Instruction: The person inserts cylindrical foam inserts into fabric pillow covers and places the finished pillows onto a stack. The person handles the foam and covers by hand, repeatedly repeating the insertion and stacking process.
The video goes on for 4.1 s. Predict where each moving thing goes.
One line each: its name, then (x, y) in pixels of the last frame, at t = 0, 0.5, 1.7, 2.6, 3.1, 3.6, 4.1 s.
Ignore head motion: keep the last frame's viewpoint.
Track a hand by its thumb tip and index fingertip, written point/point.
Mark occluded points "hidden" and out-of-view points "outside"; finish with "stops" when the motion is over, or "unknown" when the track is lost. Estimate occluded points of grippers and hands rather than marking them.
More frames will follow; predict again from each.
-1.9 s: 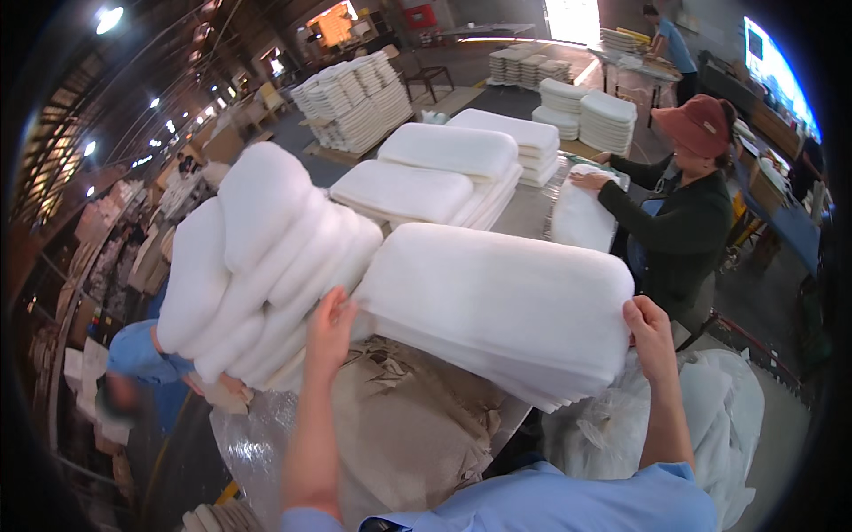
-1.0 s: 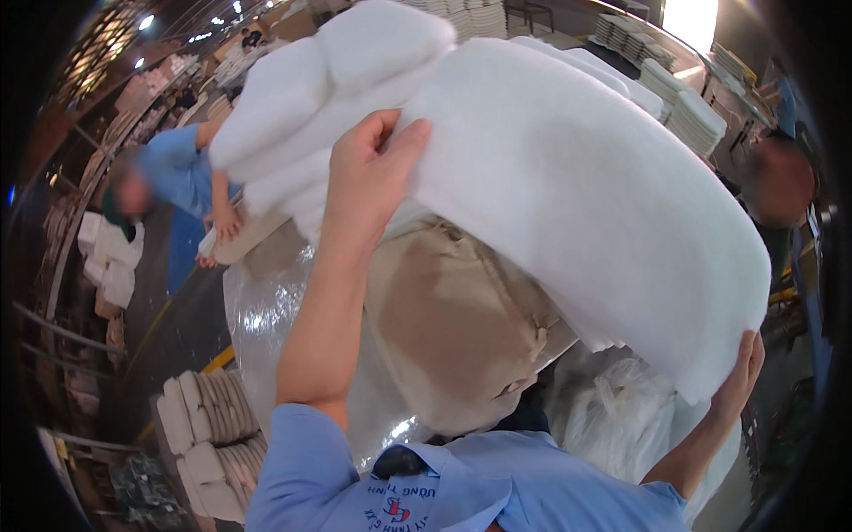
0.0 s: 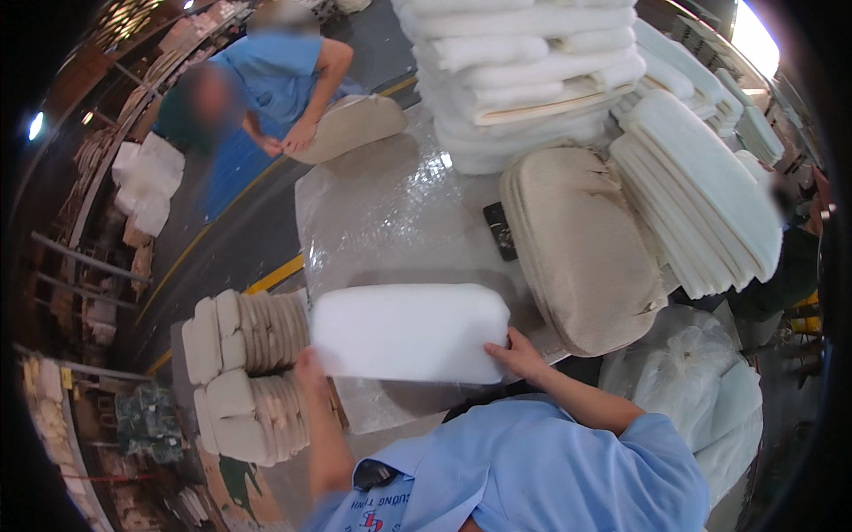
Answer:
white foam insert: (409, 332) (413, 326) (402, 335) (394, 337) (398, 340) (404, 345) (407, 351)
left hand: (310, 343)/(312, 339) (303, 329)/(309, 328) (301, 310)/(319, 313) (384, 357)/(385, 324) (383, 360)/(384, 331) (384, 365)/(383, 340) (388, 367)/(390, 337)
right hand: (484, 344)/(491, 333) (510, 294)/(523, 286) (519, 336)/(499, 333) (583, 243)/(588, 235) (561, 309)/(573, 295) (577, 309)/(582, 300) (673, 221)/(699, 209)

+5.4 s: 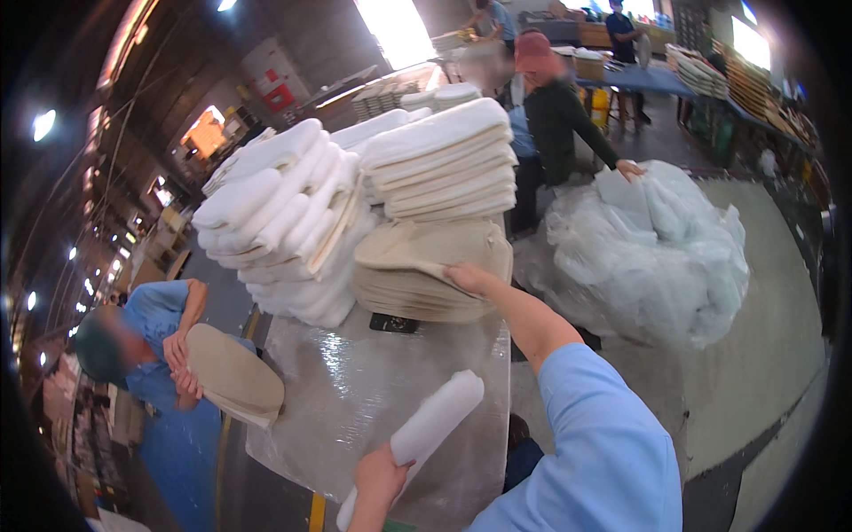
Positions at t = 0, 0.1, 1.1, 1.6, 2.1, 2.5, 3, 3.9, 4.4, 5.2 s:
white foam insert: (415, 440) (400, 465) (439, 496) (440, 498) (450, 503) stops
beige fabric pillow cover: (433, 253) (406, 281) (417, 417) (411, 425) stops
left hand: (413, 462)/(397, 444) (395, 491)/(379, 473) (434, 514)/(432, 506) (441, 519)/(435, 511) outside/(428, 510) outside/(422, 509) outside/(422, 510) outside/(418, 511) outside/(424, 512) outside/(421, 509)
right hand: (442, 272)/(440, 270) (417, 306)/(412, 297) (449, 434)/(435, 423) (435, 389)/(428, 368) (441, 389)/(439, 377) (431, 386)/(425, 371) outside outside outside outside

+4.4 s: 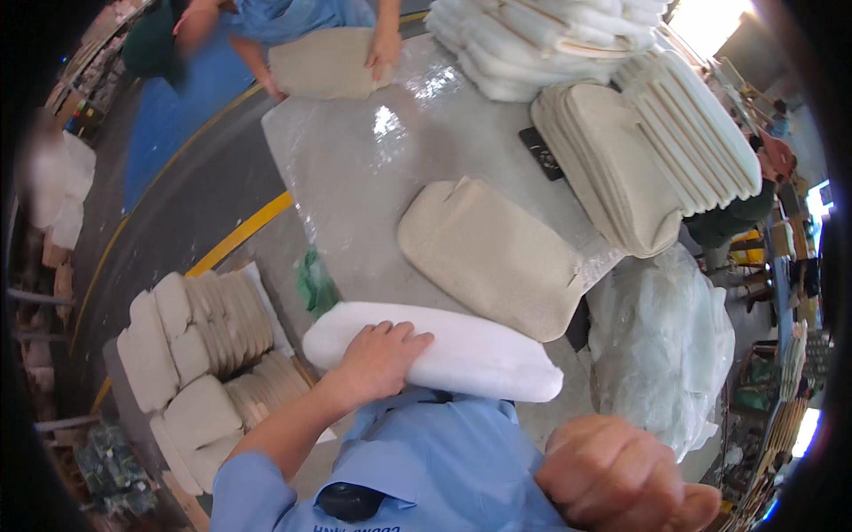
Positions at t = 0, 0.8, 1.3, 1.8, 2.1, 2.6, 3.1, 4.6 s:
white foam insert: (437, 348) (441, 344) (442, 347) (475, 336) (488, 351) (482, 360) (297, 454) (297, 454)
beige fabric pillow cover: (490, 258) (490, 258) (480, 259) (529, 185) (506, 206) (484, 237) (486, 232) (554, 408)
left hand: (400, 376)/(425, 338) (400, 366)/(424, 331) (397, 361)/(423, 330) (421, 346)/(445, 316) (439, 367)/(462, 330) (447, 379)/(464, 332) (443, 240)/(428, 224) (488, 319)/(509, 322)
right hand: outside outside/(569, 517) (523, 230)/(533, 221) (527, 168)/(520, 147) (510, 266)/(503, 250) (492, 230)/(494, 235) (510, 182)/(509, 192) (491, 136)/(502, 163)

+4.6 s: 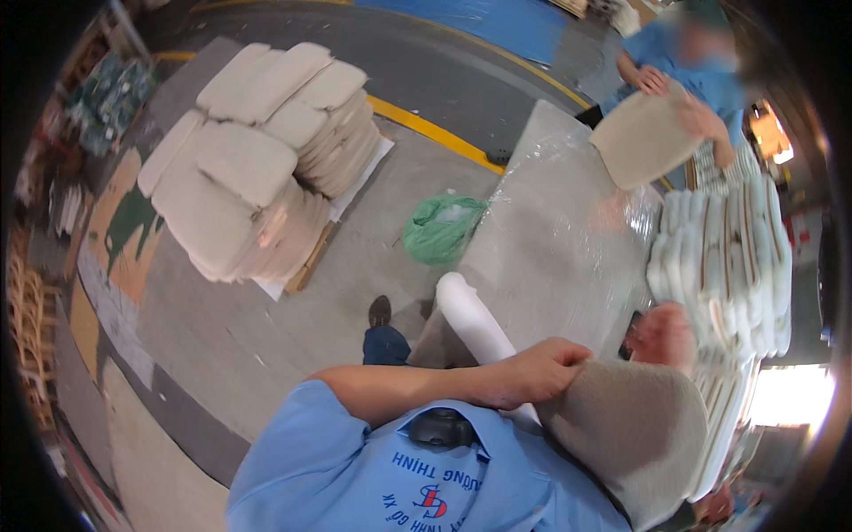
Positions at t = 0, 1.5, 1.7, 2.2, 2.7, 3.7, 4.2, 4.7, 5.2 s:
white foam insert: (490, 343) (490, 343) (490, 343) (490, 343) (490, 343) hidden hidden (541, 413) (529, 399)
beige fabric pillow cover: (626, 432) (562, 380) (555, 369) (535, 370) (526, 355) (508, 329) (511, 347) (510, 360) (494, 346)
left hand: (594, 371)/(594, 385) (474, 341)/(498, 337) (458, 326)/(474, 315) (462, 327)/(462, 316) (442, 308)/(452, 313) (452, 277)/(450, 272) (436, 308)/(450, 284) (440, 292)/(459, 282) (429, 283)/(447, 279)
right hand: (672, 305)/(660, 320) (508, 319)/(512, 334) (501, 315)/(505, 330) (487, 309)/(491, 322) (465, 303)/(474, 311) (463, 273)/(465, 272) (566, 441)/(580, 406) (550, 446)/(562, 435) (525, 453)/(535, 451)

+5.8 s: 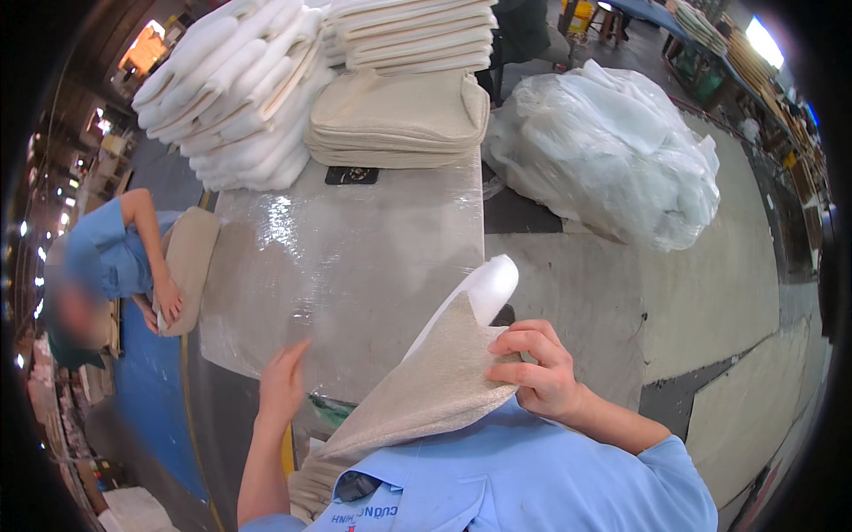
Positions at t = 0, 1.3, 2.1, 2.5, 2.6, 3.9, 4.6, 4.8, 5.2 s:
white foam insert: (466, 295) (466, 295) (466, 295) (466, 295) (466, 295) (466, 295) (487, 280) (483, 271) (475, 279)
beige fabric pillow cover: (426, 392) (419, 393) (420, 383) (424, 385) (429, 383) (431, 372) (456, 331) (461, 317) (462, 306)
left hand: (300, 374)/(308, 353) (464, 358)/(459, 364) (482, 352)/(476, 360) (491, 361)/(463, 360) (490, 353)/(467, 348) (500, 345)/(473, 342) (500, 291)/(486, 285) (497, 272)/(482, 279) (490, 265)/(475, 282)
right hand: (510, 370)/(491, 374) (512, 370)/(500, 324) (477, 364)/(476, 365) (485, 354)/(486, 356) (488, 350)/(488, 353) (487, 344)/(479, 347) (500, 301)/(498, 298) (503, 280)/(502, 281) (497, 276)/(496, 285)

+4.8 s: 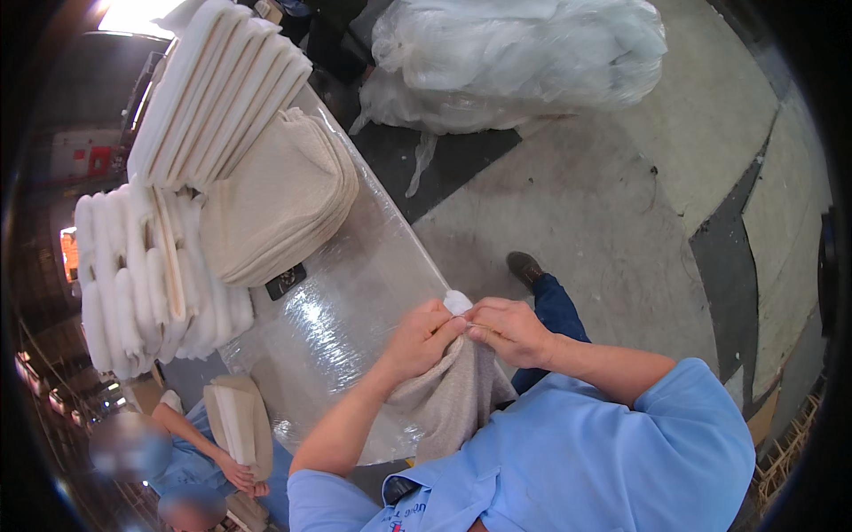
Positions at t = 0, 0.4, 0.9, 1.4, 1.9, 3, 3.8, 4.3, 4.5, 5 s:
white foam insert: (457, 305) (454, 307) (457, 309) (464, 293) hidden (472, 314) (473, 295) (474, 306) (468, 314) (481, 298)
beige fabric pillow cover: (449, 396) (446, 380) (445, 382) (460, 379) (463, 371) (480, 366) (485, 357) (484, 380) (476, 386) (464, 384)
left hand: (462, 324)/(453, 333) (456, 310)/(452, 331) (448, 309)/(454, 326) (464, 296)/(469, 318) (472, 295)/(470, 312) (446, 336)/(458, 349) (440, 326)/(451, 326) (435, 329)/(439, 329) (429, 303)/(441, 309) (468, 293)/(461, 304)
right hand: (472, 333)/(473, 328) (467, 321)/(473, 324) (464, 319)/(473, 324) (469, 290)/(465, 298) (469, 273)/(455, 298) (468, 264)/(475, 282) (470, 256)/(466, 276) (471, 265)/(473, 288) (470, 267)/(470, 295) (479, 266)/(475, 299)

